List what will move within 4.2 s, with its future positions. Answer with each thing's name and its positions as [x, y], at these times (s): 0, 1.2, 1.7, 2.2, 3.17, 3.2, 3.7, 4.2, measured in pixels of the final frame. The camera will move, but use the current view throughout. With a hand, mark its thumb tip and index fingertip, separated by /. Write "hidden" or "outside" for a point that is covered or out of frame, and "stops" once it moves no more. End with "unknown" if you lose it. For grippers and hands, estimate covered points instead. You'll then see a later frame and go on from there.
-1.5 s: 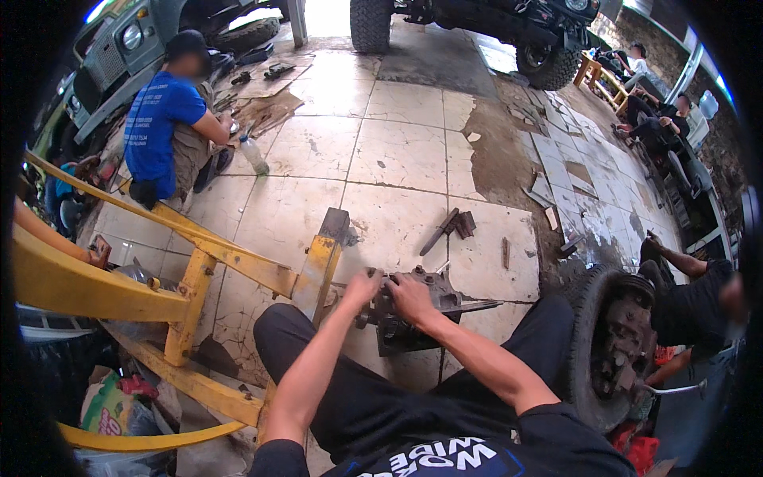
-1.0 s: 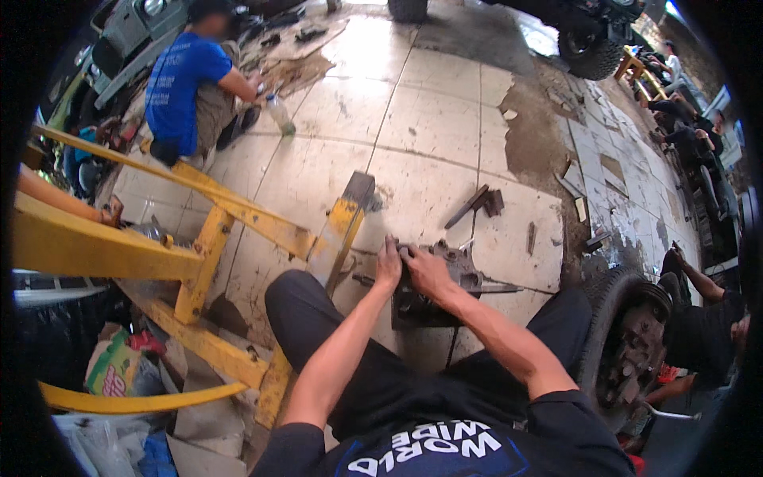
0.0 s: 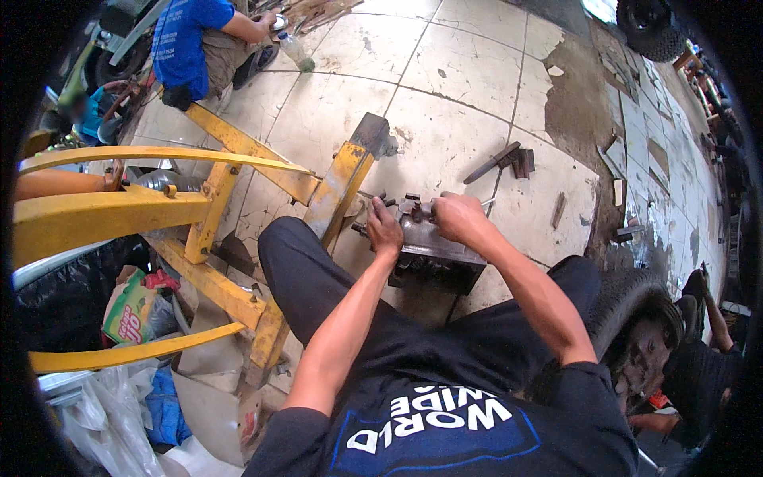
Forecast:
short rusty metal bar: [427, 212] [408, 233] hidden hidden hidden hidden hidden hidden
splined gearbox input shaft with bearing: [366, 230] [380, 225] [363, 222] [367, 222] [374, 223] [376, 223] [378, 225] [382, 232]
left hand: [377, 195]/[381, 197] [377, 189]/[383, 195] [390, 202]/[385, 206] [409, 195]/[396, 199] [406, 197]/[403, 202] [406, 197]/[404, 203] [404, 191]/[407, 190] [409, 189]/[409, 195]
right hand: [443, 221]/[442, 218] [416, 246]/[411, 237] [423, 227]/[416, 212] [421, 224]/[414, 202] [419, 227]/[415, 199] [419, 228]/[414, 200] [419, 226]/[410, 202] [411, 221]/[414, 216]

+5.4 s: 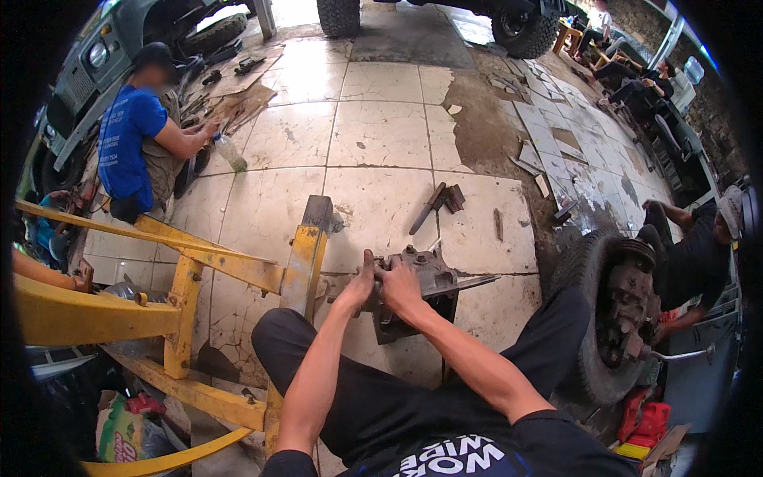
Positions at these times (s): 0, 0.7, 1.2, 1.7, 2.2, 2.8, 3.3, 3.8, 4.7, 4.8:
short rusty metal bar: hidden [385, 281] [378, 280] [378, 276] [378, 280] [398, 286] [441, 278] [446, 292] [391, 297] [381, 293]
splined gearbox input shaft with bearing: [367, 303] [351, 299] [358, 294] [356, 292] [354, 292] [355, 296] [360, 295] [361, 295] [353, 296] [350, 296]
left hand: [365, 253]/[373, 269] [358, 250]/[369, 276] [361, 271]/[360, 283] [367, 276]/[364, 286] [368, 272]/[365, 279] [362, 275]/[360, 283] [384, 280]/[386, 282] [426, 285]/[423, 270] [384, 310]/[361, 271] [382, 310]/[363, 271]
right hand: [384, 284]/[376, 270] [397, 296]/[383, 283] [388, 291]/[376, 276] [390, 287]/[376, 273] [389, 290]/[374, 278] [412, 296]/[398, 286] [441, 261]/[425, 264] [443, 272]/[430, 280] [401, 300]/[387, 294] [392, 298]/[379, 290]

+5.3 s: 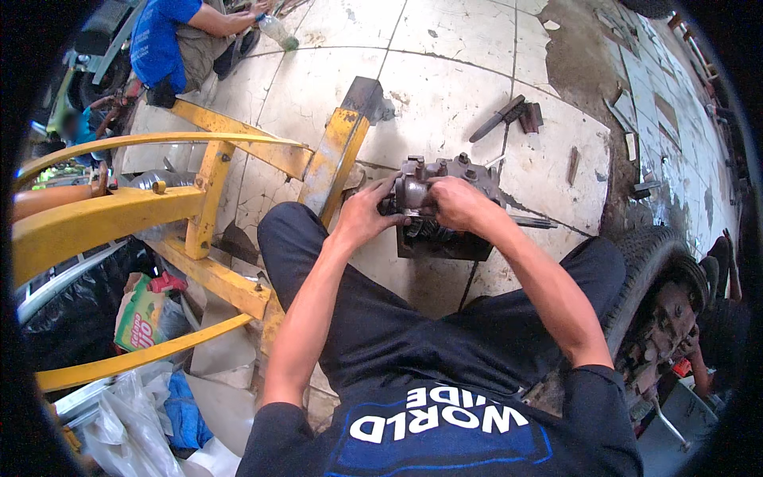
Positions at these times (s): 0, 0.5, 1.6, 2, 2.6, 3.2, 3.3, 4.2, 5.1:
short rusty metal bar: [427, 203] hidden hidden [409, 193] hidden hidden hidden [436, 200] hidden
left hand: [405, 219]/[395, 173] [394, 204]/[391, 190] [395, 187]/[390, 202] [392, 187]/[390, 204] [389, 184]/[390, 200] [385, 190]/[387, 198] [382, 187]/[384, 195] [376, 179]/[378, 190] [379, 183]/[378, 183]
right hand: [443, 213]/[434, 206] [402, 198]/[405, 189] [409, 187]/[407, 181] [406, 203]/[404, 198] [404, 195]/[405, 183] [402, 193]/[403, 179] [396, 202]/[400, 188] [436, 206]/[430, 198] [397, 190]/[395, 185]

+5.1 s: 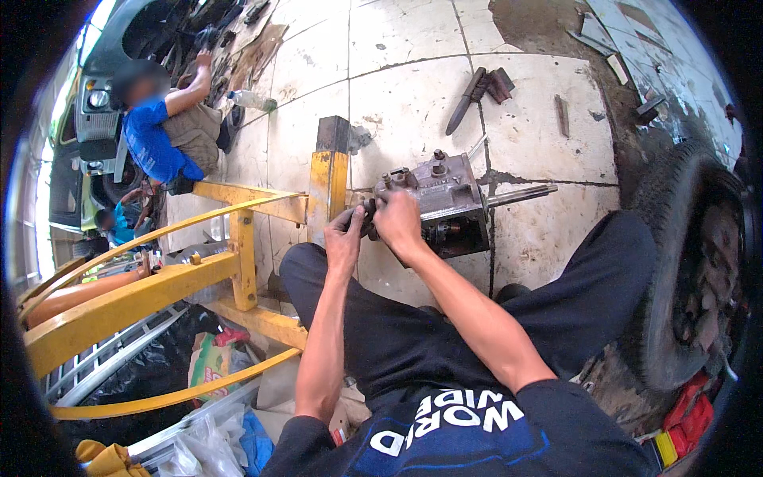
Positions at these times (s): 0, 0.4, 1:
left hand: [361, 207]/[364, 206] [356, 203]/[370, 211] [346, 191]/[376, 198]
right hand: [380, 208]/[379, 203] [384, 203]/[382, 192] [383, 231]/[392, 192]

